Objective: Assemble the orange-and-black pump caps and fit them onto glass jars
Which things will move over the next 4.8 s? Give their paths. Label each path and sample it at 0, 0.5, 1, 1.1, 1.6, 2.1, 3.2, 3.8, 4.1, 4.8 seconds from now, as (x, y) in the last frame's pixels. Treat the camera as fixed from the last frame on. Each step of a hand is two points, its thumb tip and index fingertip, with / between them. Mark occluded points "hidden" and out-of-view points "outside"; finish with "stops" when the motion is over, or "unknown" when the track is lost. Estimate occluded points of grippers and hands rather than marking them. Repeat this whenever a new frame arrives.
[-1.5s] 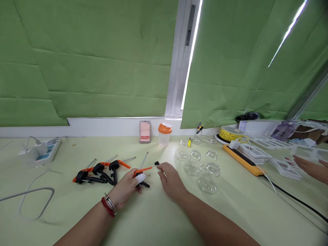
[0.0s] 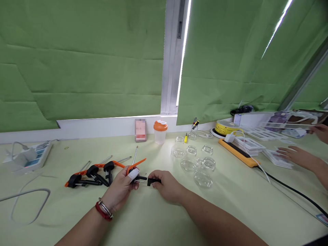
orange-and-black pump cap: (132, 172) (134, 175) (133, 175) (133, 175) (134, 176) (135, 170) (138, 169) (141, 175) (142, 178) (137, 178)
black plastic pump tube: (153, 180) (153, 180) (151, 179) (151, 180) (144, 185) (143, 179) (147, 193) (146, 193) (146, 196) (140, 189)
left hand: (140, 169)/(139, 172) (145, 183)/(141, 174) (144, 183)/(140, 171) (144, 183)/(140, 171) (142, 186)/(141, 170) (144, 180)/(136, 161) (152, 196)/(143, 161) (149, 197)/(145, 163) (154, 203)/(147, 163) (147, 196)/(142, 163)
right hand: (154, 184)/(147, 182) (153, 182)/(145, 181) (152, 182)/(144, 180) (152, 183)/(143, 180) (149, 188)/(138, 182) (144, 185)/(141, 178) (145, 184)/(140, 177) (145, 190)/(141, 182) (145, 190)/(142, 179) (149, 176)/(153, 176)

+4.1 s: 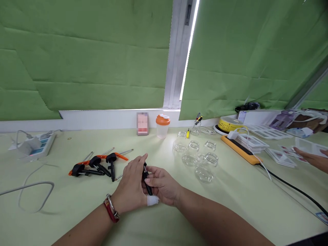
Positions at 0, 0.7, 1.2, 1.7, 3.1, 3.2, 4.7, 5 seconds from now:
orange-and-black pump cap: (144, 170) (139, 170) (139, 188) (139, 190) stops
black plastic pump tube: (148, 187) (142, 181) hidden hidden hidden hidden hidden hidden
tiny metal part: hidden (147, 167) (149, 171) (151, 176) hidden hidden hidden hidden
left hand: (155, 194)/(149, 156) (148, 187)/(144, 156) (142, 177)/(148, 175) (141, 179)/(149, 176) (142, 180)/(147, 179) (143, 180)/(148, 178) (143, 180)/(147, 180) (143, 180)/(145, 181)
right hand: (147, 182)/(144, 171) (151, 168)/(154, 169) (151, 171)/(147, 176) (155, 175)/(150, 176) (143, 186)/(143, 182) stops

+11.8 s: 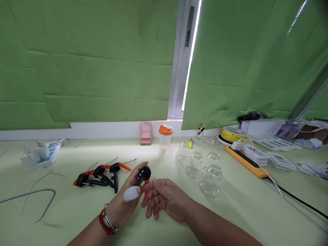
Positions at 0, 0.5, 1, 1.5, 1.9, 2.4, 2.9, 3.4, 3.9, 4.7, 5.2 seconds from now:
orange-and-black pump cap: (145, 174) (142, 173) (137, 177) (134, 176) (135, 173) (134, 173) (134, 176) (134, 176) (134, 176) (134, 176) (141, 175)
black plastic pump tube: (138, 182) (155, 185) (151, 182) (145, 178) (144, 174) (148, 175) (149, 176) (149, 176) (149, 176) (149, 176) (153, 173)
clear glass jar: (194, 165) (194, 165) (194, 165) (194, 165) (194, 165) (194, 165) (194, 165) (194, 165) (194, 165) (194, 165) (188, 160)
left hand: (141, 186)/(146, 164) (149, 179)/(144, 164) (146, 178)/(142, 169) (141, 176)/(137, 165) (140, 174)/(136, 162) (139, 173)/(133, 160) (105, 163)/(91, 158) (139, 222)/(149, 192) unknown
right hand: (154, 178)/(144, 194) (155, 190)/(149, 190) (154, 185)/(149, 182) (149, 180)/(147, 180) (147, 176)/(145, 176) (149, 179)/(156, 161) (170, 197)/(173, 177) (175, 199)/(173, 177) (179, 195)/(174, 177) (185, 165)/(201, 154) (179, 167)/(193, 157)

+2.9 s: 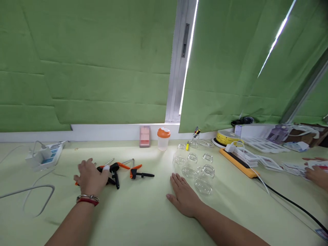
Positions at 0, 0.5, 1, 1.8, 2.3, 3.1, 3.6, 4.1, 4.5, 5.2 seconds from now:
orange-and-black pump cap: (134, 174) (134, 174) (134, 174) (134, 174) (141, 173) (139, 167) (140, 170) (148, 174) (150, 174) (146, 175)
black plastic pump tube: (148, 175) (148, 175) (148, 175) (148, 175) (152, 172) (153, 167) (154, 172) (163, 177) (164, 178) (161, 179)
clear glass jar: (190, 166) (190, 166) (190, 166) (190, 166) (184, 160) (172, 168) (171, 174) (166, 178) (167, 178) (164, 178)
left hand: (108, 163)/(94, 158) (139, 216)/(148, 189) unknown
right hand: (168, 194)/(170, 177) (172, 196)/(171, 176) (176, 192)/(171, 176) (182, 165)/(196, 155) (176, 168)/(189, 158) (180, 177)/(175, 162) (176, 185)/(172, 165) (171, 191)/(169, 168) (171, 191)/(169, 167) (169, 192)/(166, 169)

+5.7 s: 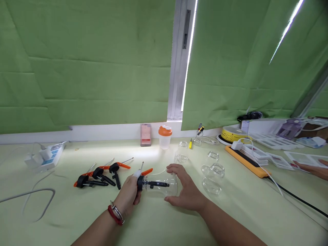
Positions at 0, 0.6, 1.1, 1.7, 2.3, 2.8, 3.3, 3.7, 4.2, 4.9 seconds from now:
orange-and-black pump cap: (140, 182) (143, 183) (146, 184) (149, 185) (142, 180) stops
black plastic pump tube: (159, 184) (161, 184) (164, 184) (167, 184) (160, 180) (158, 178) (158, 179) (159, 181) stops
clear glass jar: (162, 184) (163, 186) (163, 186) (170, 184) (162, 180) (160, 179) (160, 179) (161, 181) stops
right hand: (168, 199)/(167, 173) (169, 191)/(167, 174) (170, 185)/(167, 173) (177, 168)/(171, 172) (174, 180)/(168, 168) (172, 185)/(167, 168) (173, 182)/(166, 171) (172, 173)/(164, 174) (172, 177)/(165, 172) (172, 177)/(166, 173)

